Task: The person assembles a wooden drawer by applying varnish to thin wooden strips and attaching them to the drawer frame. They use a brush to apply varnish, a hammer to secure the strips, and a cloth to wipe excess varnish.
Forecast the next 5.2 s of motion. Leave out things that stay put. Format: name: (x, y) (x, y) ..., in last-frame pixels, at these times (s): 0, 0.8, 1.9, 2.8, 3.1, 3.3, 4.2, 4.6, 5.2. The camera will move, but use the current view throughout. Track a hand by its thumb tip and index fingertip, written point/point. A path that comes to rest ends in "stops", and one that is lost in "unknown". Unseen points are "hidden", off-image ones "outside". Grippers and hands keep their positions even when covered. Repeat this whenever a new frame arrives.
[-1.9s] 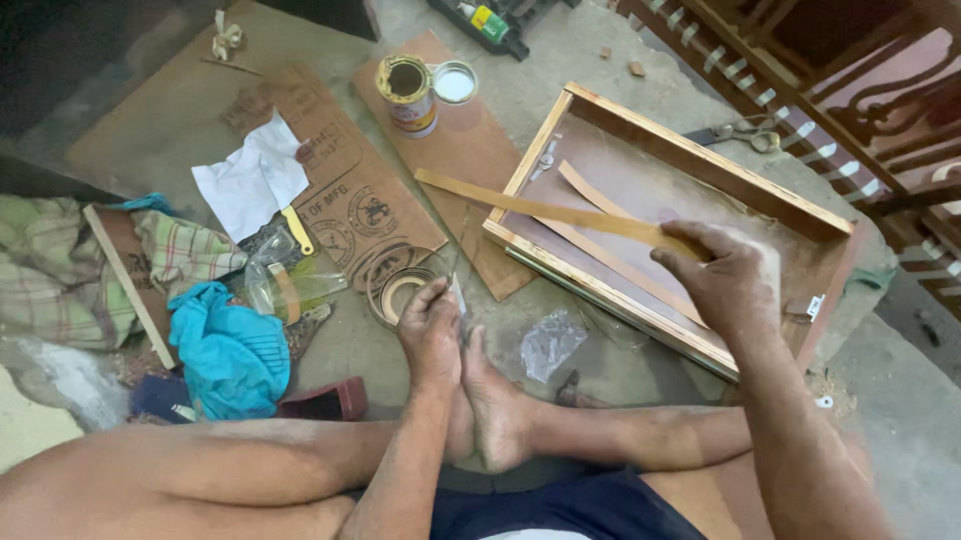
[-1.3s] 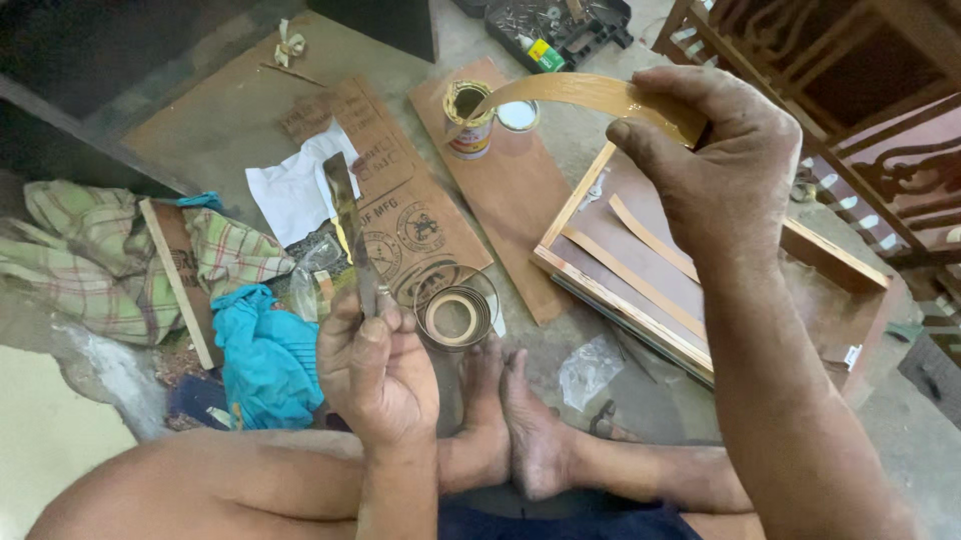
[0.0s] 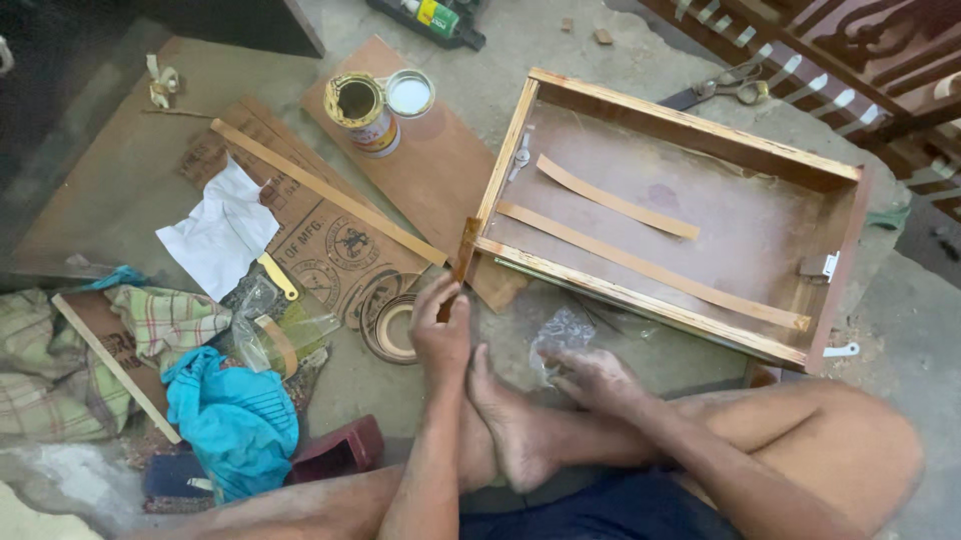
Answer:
flat narrow glue spreader: (461, 261) (488, 269) (466, 265) (483, 273) (479, 263) (502, 277) (351, 108) (339, 110) (324, 113)
left hand: (458, 296)/(453, 280) (477, 307)/(475, 290) (466, 294)/(461, 276) (468, 304)/(463, 287) (476, 294)/(469, 275) (488, 295)/(484, 280) (335, 127)/(329, 118) (338, 93)/(340, 94) (311, 134)/(298, 121)
right hand: (555, 374)/(543, 345) (569, 353)/(561, 329) (571, 357)/(560, 333) (569, 356)/(558, 334) (568, 356)/(557, 334) (569, 357)/(557, 336) (561, 352)/(551, 332) (556, 356)/(546, 334) (554, 357)/(542, 335)

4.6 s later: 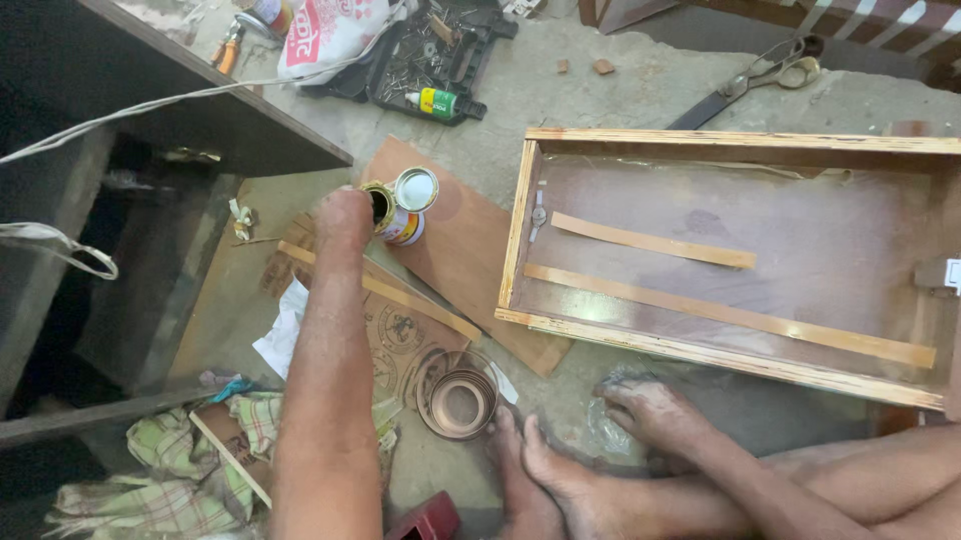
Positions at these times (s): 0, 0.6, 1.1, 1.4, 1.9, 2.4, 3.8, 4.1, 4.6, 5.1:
flat narrow glue spreader: (352, 230) (346, 231) (349, 235) (362, 238) (365, 239) (369, 238) (374, 246) (433, 296) (556, 346) (606, 360)
left hand: (357, 207)/(361, 206) (338, 254)/(328, 244) (346, 257)/(349, 256) (363, 262)/(353, 252) (370, 258)/(352, 250) (372, 260)/(366, 255) (369, 270)/(364, 263) (448, 334)/(431, 315) (562, 378)/(541, 356) (604, 393)/(589, 368)
right hand: (610, 415)/(597, 391) (607, 418)/(592, 393) (603, 420)/(590, 395) (605, 422)/(590, 397) (602, 419)/(589, 396) (604, 424)/(590, 399) (608, 423)/(592, 399) (605, 427)/(590, 402) (607, 443)/(597, 416) (611, 450)/(608, 445)

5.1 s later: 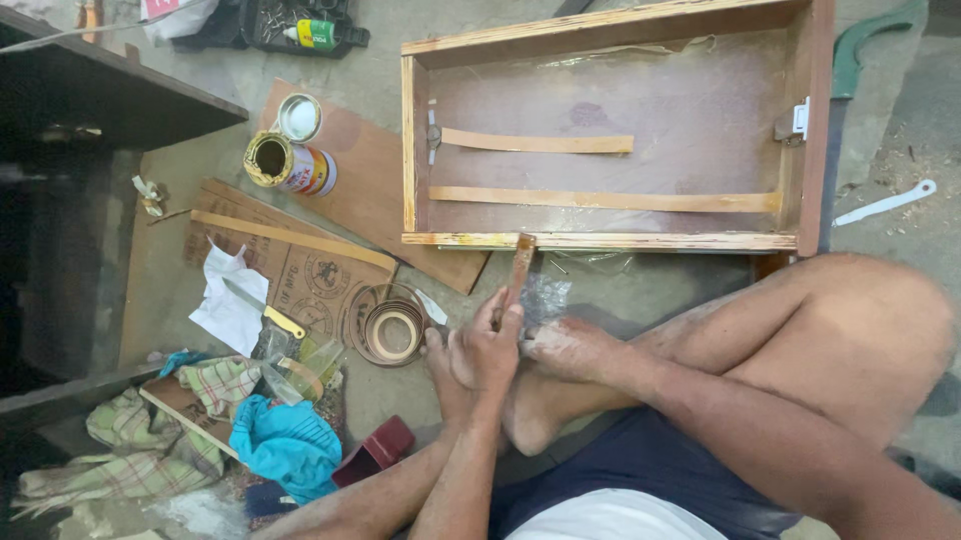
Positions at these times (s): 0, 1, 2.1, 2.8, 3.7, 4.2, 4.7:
flat narrow glue spreader: (517, 276) (549, 270) (421, 267) (427, 268) (522, 252) (587, 257) (648, 265)
left hand: (517, 307)/(504, 287) (544, 301)/(553, 306) (429, 291)/(432, 283) (438, 285)/(446, 286) (534, 277)/(539, 275) (575, 287)/(568, 271) (628, 294)/(625, 271)
right hand: (540, 359)/(539, 355) (535, 375)/(531, 374) (538, 421)/(502, 392) (534, 411)/(501, 391) (543, 431)/(507, 398) (540, 425)/(516, 391) (511, 398)/(494, 373)

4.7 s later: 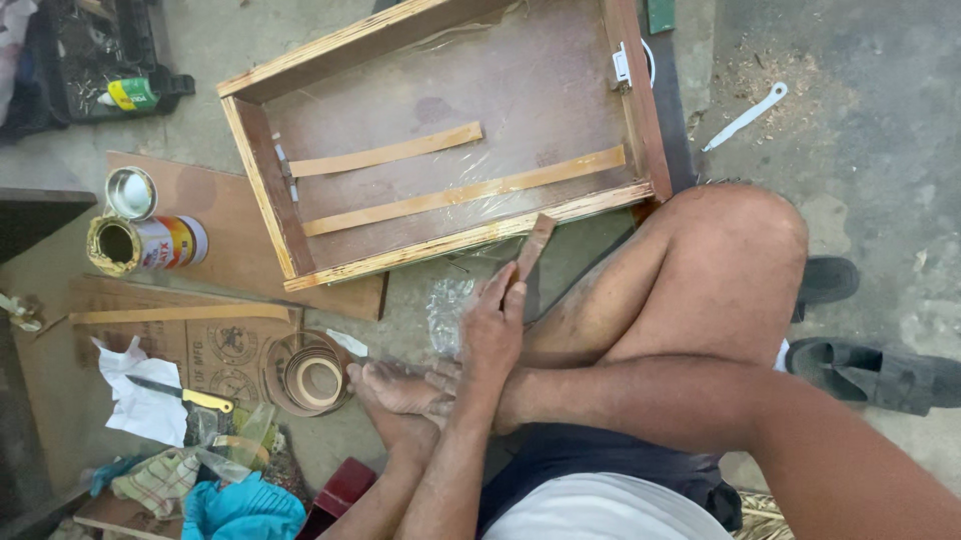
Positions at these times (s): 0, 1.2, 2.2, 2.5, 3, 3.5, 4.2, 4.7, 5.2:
flat narrow glue spreader: (529, 253) (531, 262) (558, 265) (552, 270) (494, 270) (525, 253) (599, 226) (577, 237) (594, 232)
left hand: (517, 288)/(510, 265) (538, 279)/(544, 287) (564, 276)/(566, 289) (542, 297)/(534, 289) (484, 295)/(475, 291) (516, 270)/(509, 262) (585, 257)/(581, 229) (560, 272)/(561, 240) (575, 265)/(576, 236)
right hand: (453, 414)/(430, 395) (501, 424)/(488, 403) (521, 453)/(497, 421) (508, 439)/(489, 416) (502, 427)/(465, 401) (496, 416)/(468, 395) stops

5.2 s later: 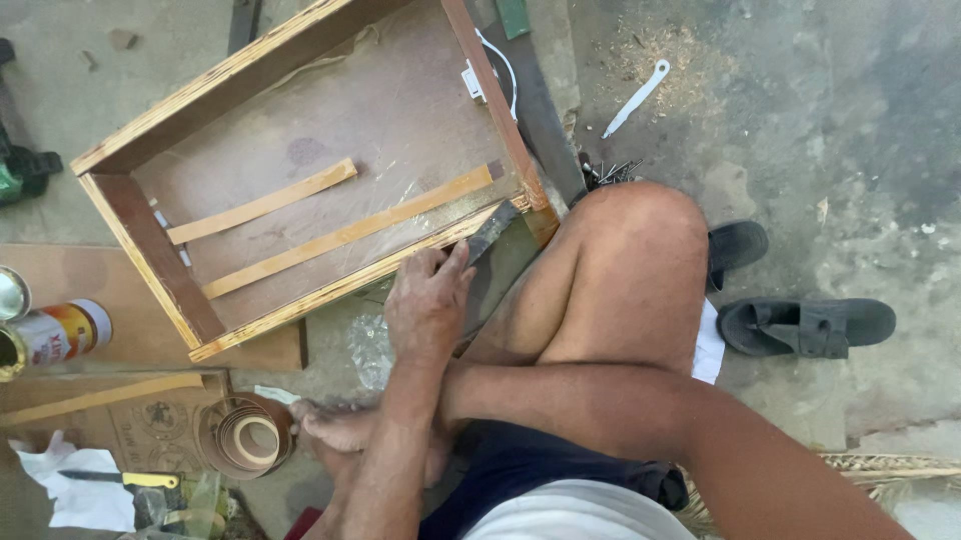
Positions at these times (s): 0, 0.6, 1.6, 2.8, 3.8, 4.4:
flat narrow glue spreader: (482, 239) (451, 253) (465, 246) (290, 348) (221, 400) (258, 372)
left hand: (470, 274)/(464, 246) (442, 295)/(437, 271) (464, 289)/(453, 262) (304, 380)/(290, 364) (237, 417)/(217, 410) (256, 409)/(240, 400)
right hand: (433, 434)/(404, 410) (426, 438)/(393, 413) (433, 438)/(401, 409) (437, 452)/(386, 421) (427, 459)/(381, 427) (434, 451)/(387, 422)

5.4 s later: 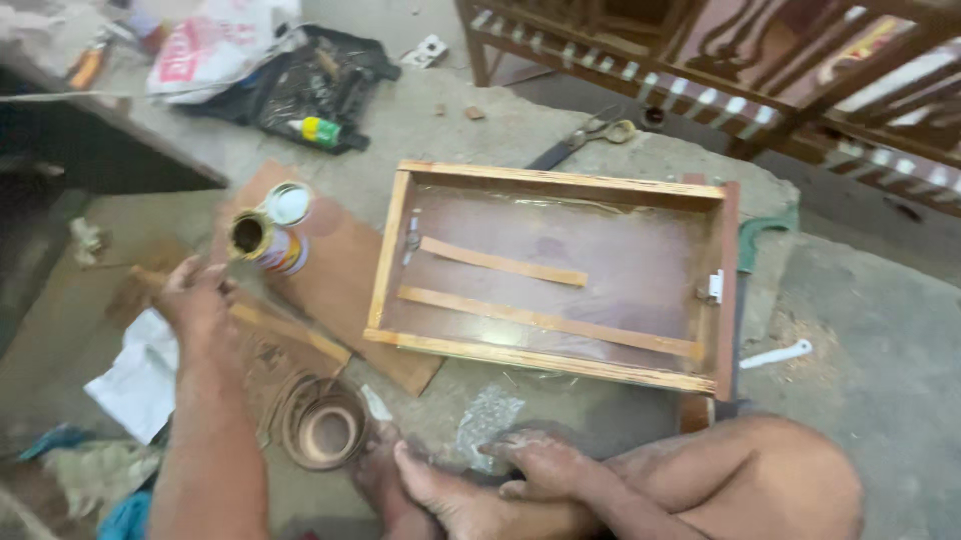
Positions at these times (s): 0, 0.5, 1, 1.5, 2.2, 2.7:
flat narrow glue spreader: (272, 295) (215, 266) (229, 254) stops
short wooden veneer strip: (503, 264) (503, 264) (503, 264) (500, 258) (469, 249) (434, 227)
left hand: (218, 272)/(199, 262) (184, 282)/(198, 289) (213, 258)/(213, 253) (386, 249)/(381, 234) (395, 272)/(390, 257) (365, 301)/(377, 286)
right hand: (507, 498)/(482, 447) (499, 494)/(479, 446) (517, 460)/(499, 420) (584, 280)/(580, 249) (526, 258)/(531, 246) (449, 174)/(458, 162)

